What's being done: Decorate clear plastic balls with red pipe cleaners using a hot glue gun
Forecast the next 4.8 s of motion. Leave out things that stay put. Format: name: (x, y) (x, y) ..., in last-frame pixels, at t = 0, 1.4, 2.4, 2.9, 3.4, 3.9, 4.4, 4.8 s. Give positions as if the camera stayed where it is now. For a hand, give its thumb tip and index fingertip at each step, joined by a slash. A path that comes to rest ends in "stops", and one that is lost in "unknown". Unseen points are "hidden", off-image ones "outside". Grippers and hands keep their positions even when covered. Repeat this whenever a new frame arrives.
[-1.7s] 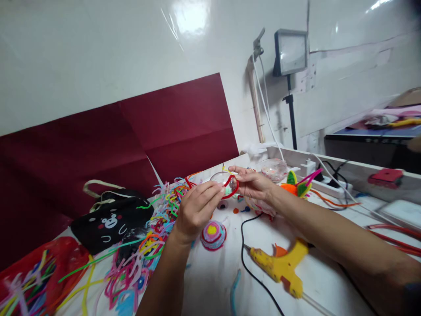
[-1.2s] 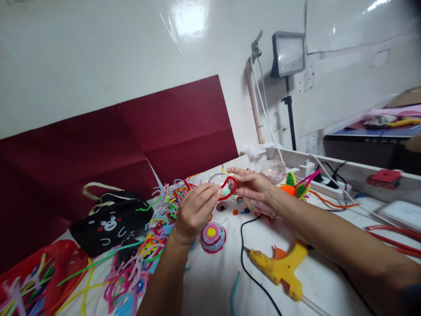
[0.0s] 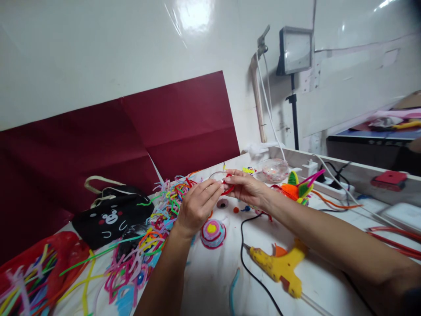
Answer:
clear plastic ball: (220, 182) (220, 180) (227, 168) (217, 176) (211, 181) stops
red pipe cleaner: (228, 183) (218, 183) (215, 173) (207, 184) (209, 184) (206, 182) stops
left hand: (217, 197)/(229, 188) (207, 186)/(211, 186) (202, 181)/(204, 197) (220, 176)/(218, 183) (209, 177)/(206, 188) (199, 176)/(198, 189) (204, 178)/(200, 187) (203, 176)/(201, 189)
right hand: (225, 182)/(227, 172) (227, 180)/(230, 170) (232, 166)/(239, 161) (223, 178)/(232, 166) (217, 186)/(220, 171) (222, 182)/(221, 172) (221, 181)/(223, 172) (222, 181)/(225, 172)

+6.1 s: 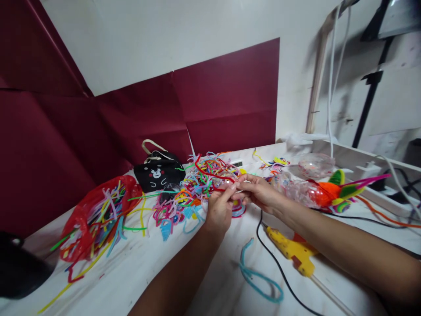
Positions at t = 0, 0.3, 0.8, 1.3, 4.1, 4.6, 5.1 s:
clear plastic ball: (226, 184) (220, 190) (214, 202) (220, 205) (231, 208) stops
red pipe cleaner: (216, 176) (210, 181) (205, 191) (211, 196) (221, 204) stops
yellow hot glue gun: (294, 250) (294, 250) (294, 250) hidden hidden (285, 243) (285, 241)
left hand: (240, 184)/(234, 186) (232, 187)/(225, 191) (225, 199)/(217, 200) (231, 207)/(221, 208) (239, 218)/(232, 218) stops
right hand: (232, 186)/(239, 184) (228, 189)/(237, 187) (307, 243)/(288, 236) unknown

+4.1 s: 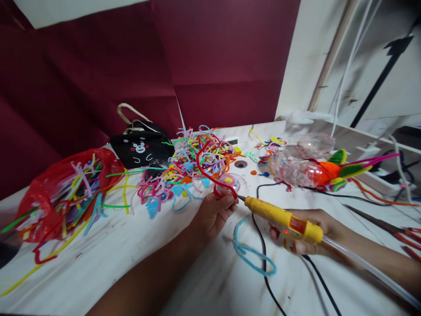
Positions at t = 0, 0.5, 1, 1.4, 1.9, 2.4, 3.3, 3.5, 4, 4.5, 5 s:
yellow hot glue gun: hidden (287, 222) (288, 221) (289, 219) (289, 221) (290, 227) (290, 241) (290, 221) (279, 220) (276, 219) (276, 219)

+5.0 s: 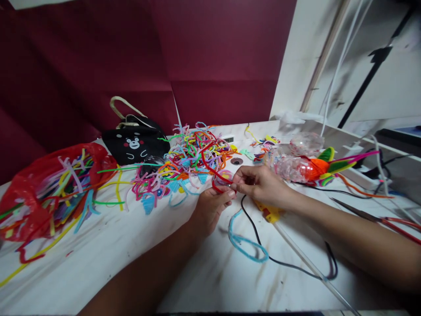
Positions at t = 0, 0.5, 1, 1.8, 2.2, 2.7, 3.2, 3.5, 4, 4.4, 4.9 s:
right hand: (233, 185)/(237, 189) (237, 187)/(238, 188) (233, 184)/(236, 185) (230, 187)/(234, 186) (233, 188)/(235, 185) (233, 191)/(235, 185) (234, 190)/(236, 183) (232, 189)/(234, 175) (235, 194)/(227, 169) stops

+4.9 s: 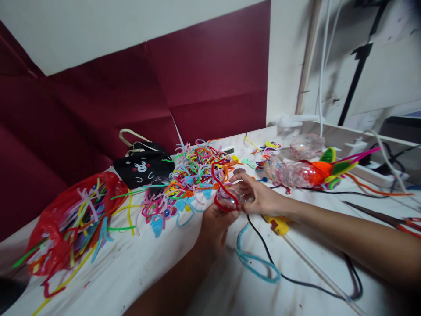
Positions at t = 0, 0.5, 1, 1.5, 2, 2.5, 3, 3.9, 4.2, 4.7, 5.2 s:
red pipe cleaner: (224, 189) (225, 188) (230, 179) (231, 185) (231, 186) (227, 185) (222, 183) stops
left hand: (245, 212)/(230, 209) (245, 212)/(233, 208) (232, 200)/(229, 203) (234, 201)/(233, 192) (236, 202)/(235, 192) (232, 200)/(231, 192) (229, 198)/(222, 186) (233, 201)/(219, 186) (232, 202)/(219, 187) (232, 201)/(219, 187) (229, 198)/(218, 187)
right hand: (239, 211)/(229, 185) (241, 210)/(231, 183) (245, 202)/(237, 176) (250, 205)/(235, 179) (251, 206)/(234, 181) (247, 205)/(236, 185) (240, 199)/(236, 186) (243, 200)/(237, 189) (242, 199)/(238, 190) (240, 196)/(239, 190) (241, 178)/(245, 180)

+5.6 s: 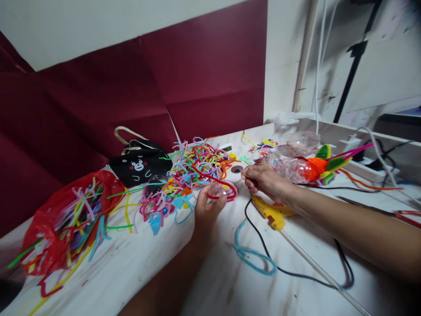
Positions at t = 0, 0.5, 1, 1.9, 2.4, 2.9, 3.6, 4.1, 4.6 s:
clear plastic ball: (220, 191) (220, 191) (221, 192) (221, 191) (225, 198) (227, 199) (229, 202) (236, 204) (244, 200)
red pipe cleaner: (215, 180) (214, 180) (214, 181) (214, 185) (218, 186) (222, 188) (220, 194) (222, 197) (227, 196)
left hand: (224, 194)/(213, 184) (225, 194)/(213, 184) (227, 195)/(211, 186) (226, 201)/(212, 189) (234, 203)/(215, 190) (237, 205)/(219, 192) (242, 211)/(220, 195) (246, 216)/(225, 194) (244, 210)/(233, 192)
right hand: (237, 174)/(243, 178) (238, 185)/(244, 182) (248, 201)/(251, 195) (254, 184)/(256, 189) (248, 195)/(248, 199) (241, 197)/(245, 204) (244, 197)/(251, 204) (249, 195)/(255, 202) (255, 190)/(258, 195)

